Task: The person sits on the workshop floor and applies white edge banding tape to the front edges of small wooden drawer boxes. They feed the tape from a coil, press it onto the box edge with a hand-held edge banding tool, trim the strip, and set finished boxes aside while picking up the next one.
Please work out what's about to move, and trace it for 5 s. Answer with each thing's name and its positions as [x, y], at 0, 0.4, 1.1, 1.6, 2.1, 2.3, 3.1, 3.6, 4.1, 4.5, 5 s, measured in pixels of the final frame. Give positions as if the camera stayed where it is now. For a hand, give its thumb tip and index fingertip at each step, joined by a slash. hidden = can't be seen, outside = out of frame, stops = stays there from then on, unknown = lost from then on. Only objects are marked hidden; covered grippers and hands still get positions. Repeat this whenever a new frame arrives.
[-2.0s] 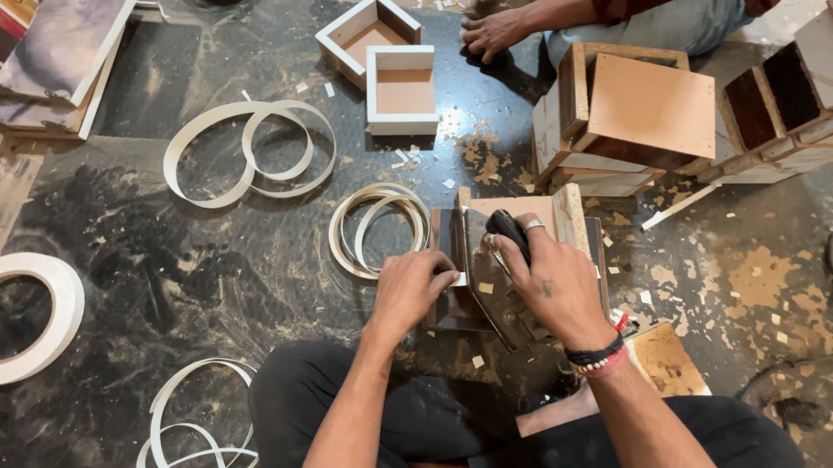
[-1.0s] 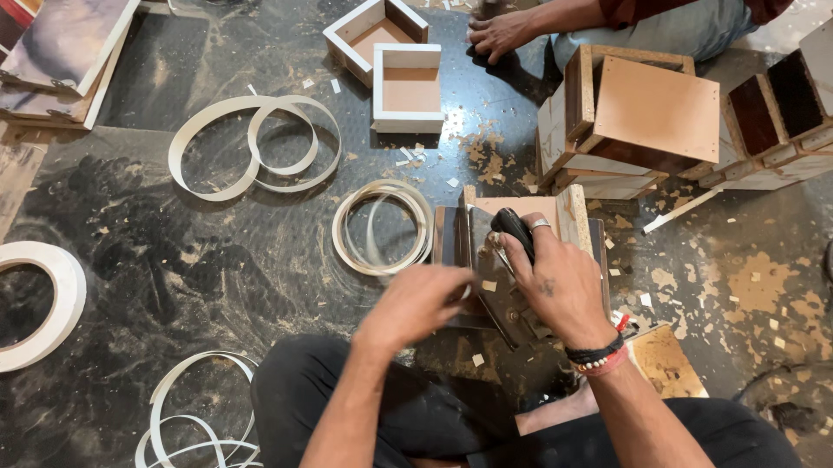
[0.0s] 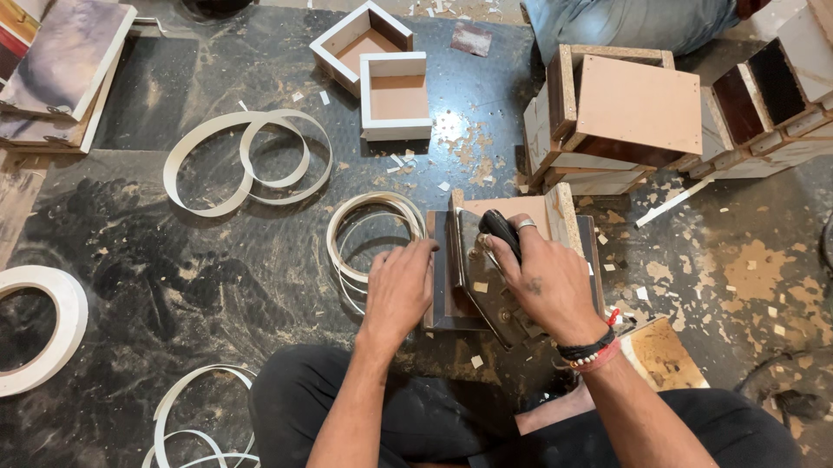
metal clothes iron with black handle: [505, 270] [550, 262] [677, 333] [688, 340] stops
left hand: [426, 261]/[432, 245] [467, 280]/[468, 260] [482, 284]/[481, 267] [489, 223]/[494, 191] [533, 247]/[526, 211] [571, 298]/[564, 231] [480, 288]/[487, 250] [492, 287]/[497, 241] [492, 288]/[496, 248] [493, 288]/[496, 251] [492, 287]/[494, 255]
right hand: [493, 241]/[515, 229] [544, 233]/[569, 220] [661, 299]/[672, 292] [512, 232]/[519, 225] [557, 194]/[577, 163] [587, 183]/[592, 164] [475, 240]/[486, 192] [614, 221]/[598, 201] [593, 274]/[588, 271] [593, 276]/[604, 279] [587, 271]/[597, 278]

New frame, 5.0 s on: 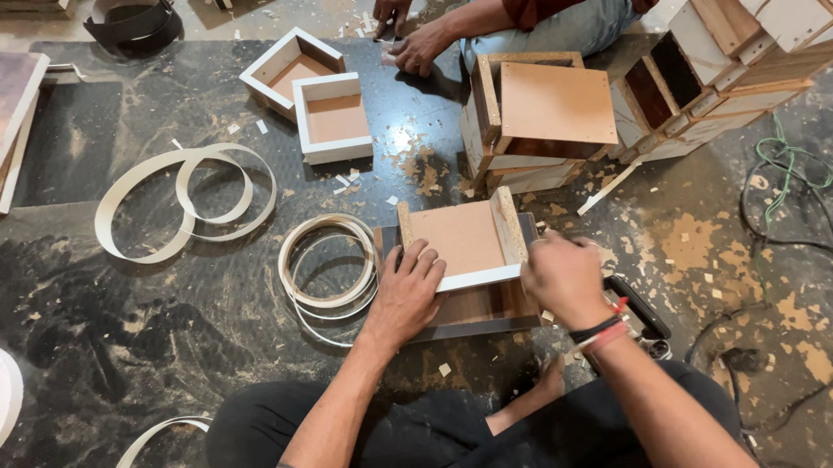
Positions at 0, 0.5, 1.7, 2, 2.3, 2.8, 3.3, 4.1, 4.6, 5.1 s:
curled strip of white edge banding tape: [332, 292] [332, 292] [332, 292] [332, 292] [332, 292] [332, 287] [337, 270] [369, 267] stops
left hand: [443, 295]/[440, 263] [445, 296]/[444, 265] [446, 297]/[445, 265] [483, 306]/[450, 250] [520, 355]/[505, 290] [364, 333]/[364, 323] [378, 264]/[377, 256] [484, 304]/[485, 281] [474, 293]/[473, 279] [477, 288]/[477, 274]
right hand: [530, 266]/[540, 272] [533, 264]/[529, 261] [544, 265]/[538, 258] [559, 267]/[553, 269] [527, 273]/[535, 246] [508, 247]/[516, 208] [525, 267]/[524, 248] [527, 297]/[529, 279] [525, 292]/[529, 269] [611, 288]/[629, 290]

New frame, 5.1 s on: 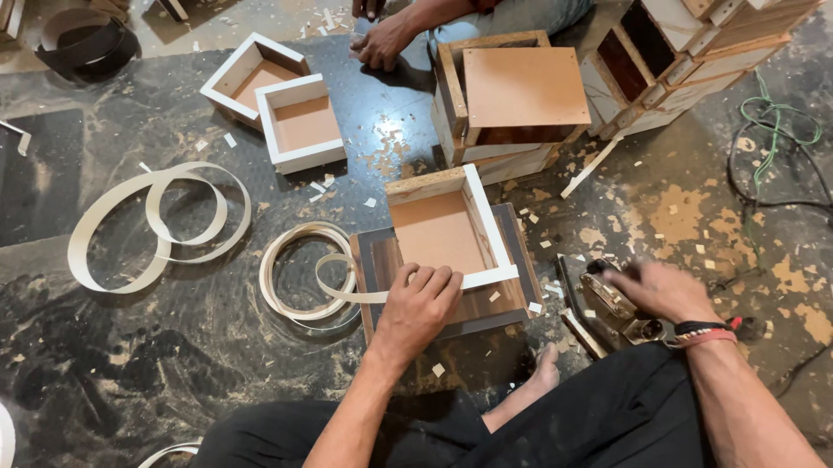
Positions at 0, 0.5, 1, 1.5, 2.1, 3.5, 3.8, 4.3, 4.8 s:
metal clothes iron with black handle: [612, 304] [618, 277] [527, 276] [472, 280] [431, 291] [436, 290] [470, 286] [503, 275] [499, 280]
small three-sided wooden drawer box: [449, 231] [448, 230] [436, 234] stops
curled strip of white edge banding tape: [345, 283] [344, 287] [340, 289] [335, 286] [337, 295] [314, 327] stops
left hand: [455, 289]/[454, 276] [451, 294]/[453, 275] [445, 297]/[451, 278] [414, 298]/[416, 282] [405, 294]/[398, 297] [374, 308]/[374, 288] [404, 309]/[395, 285] [443, 291]/[434, 271] [417, 303]/[411, 292]
right hand: [597, 273]/[617, 272] [619, 245]/[626, 242] [532, 240]/[544, 219] [470, 247]/[488, 225] [431, 257]/[449, 233] [434, 260]/[456, 236] [465, 250]/[488, 226] [504, 243]/[526, 220] [495, 246]/[514, 222]

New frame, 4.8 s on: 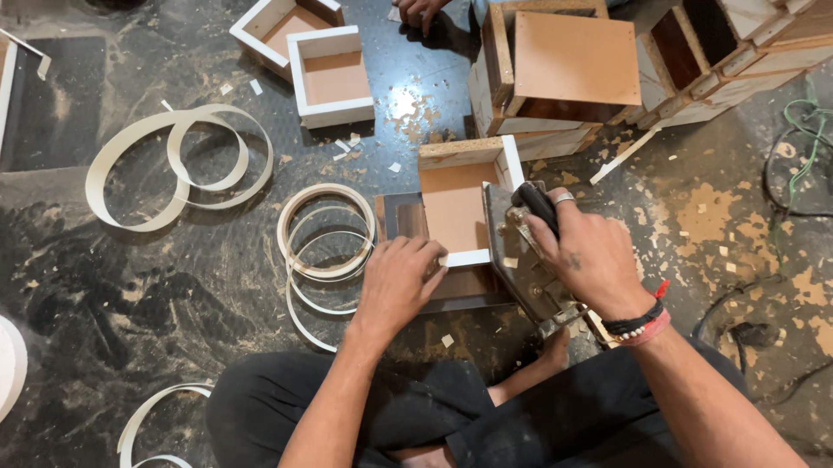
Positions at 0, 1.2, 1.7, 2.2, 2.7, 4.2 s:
metal clothes iron with black handle: [534, 254] [637, 284] stops
left hand: [443, 270]/[438, 258] [455, 253]/[454, 229] [455, 213]/[444, 177] [470, 209]/[461, 191] [535, 254]/[522, 192] [473, 272]/[482, 245]
right hand: [531, 220]/[553, 198] [535, 224]/[538, 213] [488, 192]/[491, 167] [549, 188]/[553, 163] [549, 162]/[552, 136] [541, 244]/[553, 245]

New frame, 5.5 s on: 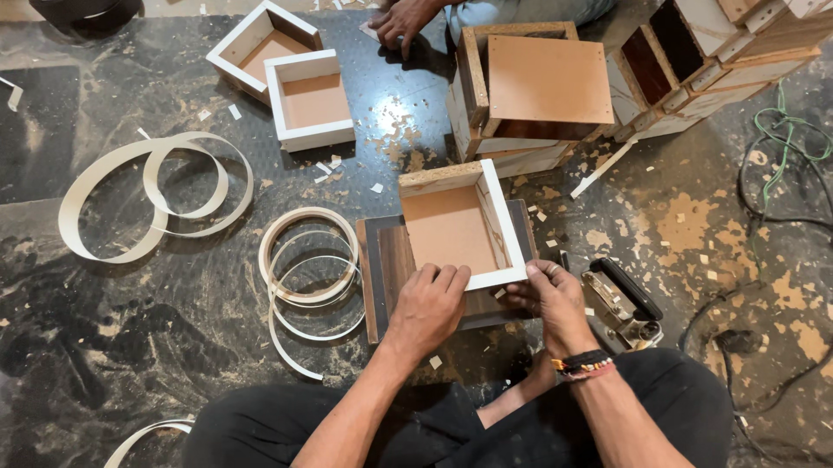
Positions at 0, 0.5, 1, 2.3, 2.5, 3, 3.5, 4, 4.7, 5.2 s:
small three-sided wooden drawer box: [459, 227] [458, 227] [448, 225] [435, 227] [435, 227] [435, 227] [435, 227] [431, 227] [458, 226] [461, 221]
curled strip of white edge banding tape: [315, 306] [315, 306] [315, 306] [315, 306] [317, 295] [289, 270] [324, 295] [314, 285] [320, 287] [308, 264]
left hand: [458, 294]/[463, 271] [458, 293]/[464, 270] [454, 294]/[455, 260] [416, 277]/[422, 260] [330, 262]/[324, 257] [335, 231]/[327, 231] [401, 311]/[402, 326] [336, 303]/[335, 295] [493, 355]/[479, 349] [445, 293]/[450, 276]
right hand: [530, 266]/[522, 267] [550, 240]/[572, 213] [538, 228]/[547, 208] [545, 268]/[549, 258] [543, 267]/[545, 259] [540, 272]/[538, 268] [529, 284]/[540, 243] [502, 244]/[498, 235] [518, 261]/[520, 252] [525, 272]/[528, 275]

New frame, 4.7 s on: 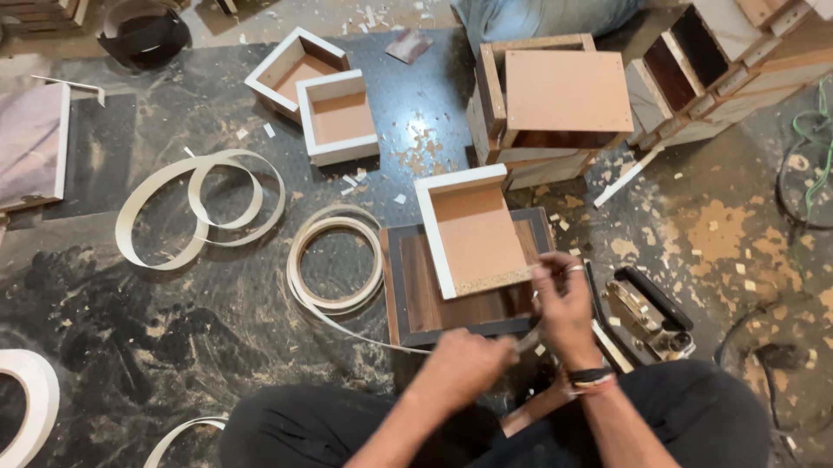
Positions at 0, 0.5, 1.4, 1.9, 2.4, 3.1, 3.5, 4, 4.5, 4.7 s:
metal clothes iron with black handle: [642, 315] [642, 315] [642, 315] [642, 315] [640, 292] [553, 274] [512, 279] [486, 285] stops
small three-sided wooden drawer box: [476, 234] [479, 228] [479, 230] [481, 231] [479, 231] [465, 232] [462, 234] stops
curled strip of white edge banding tape: [345, 292] [336, 270] [335, 272] [333, 273] [333, 273] [327, 276] [321, 279] [317, 281] stops
left hand: [513, 362]/[499, 355] [464, 298]/[469, 281] [458, 298]/[470, 286] [457, 302]/[470, 286] [457, 302]/[470, 288] [454, 302]/[467, 286] [452, 302]/[460, 280] [431, 293]/[427, 294] [437, 294]/[432, 294] [442, 284]/[435, 267]
right hand: [537, 268]/[539, 259] [545, 279]/[548, 283] [534, 281]/[530, 265] [593, 263]/[587, 237] [635, 256]/[648, 248] [559, 238]/[574, 216] [508, 245]/[523, 223] [478, 254]/[497, 237] stops

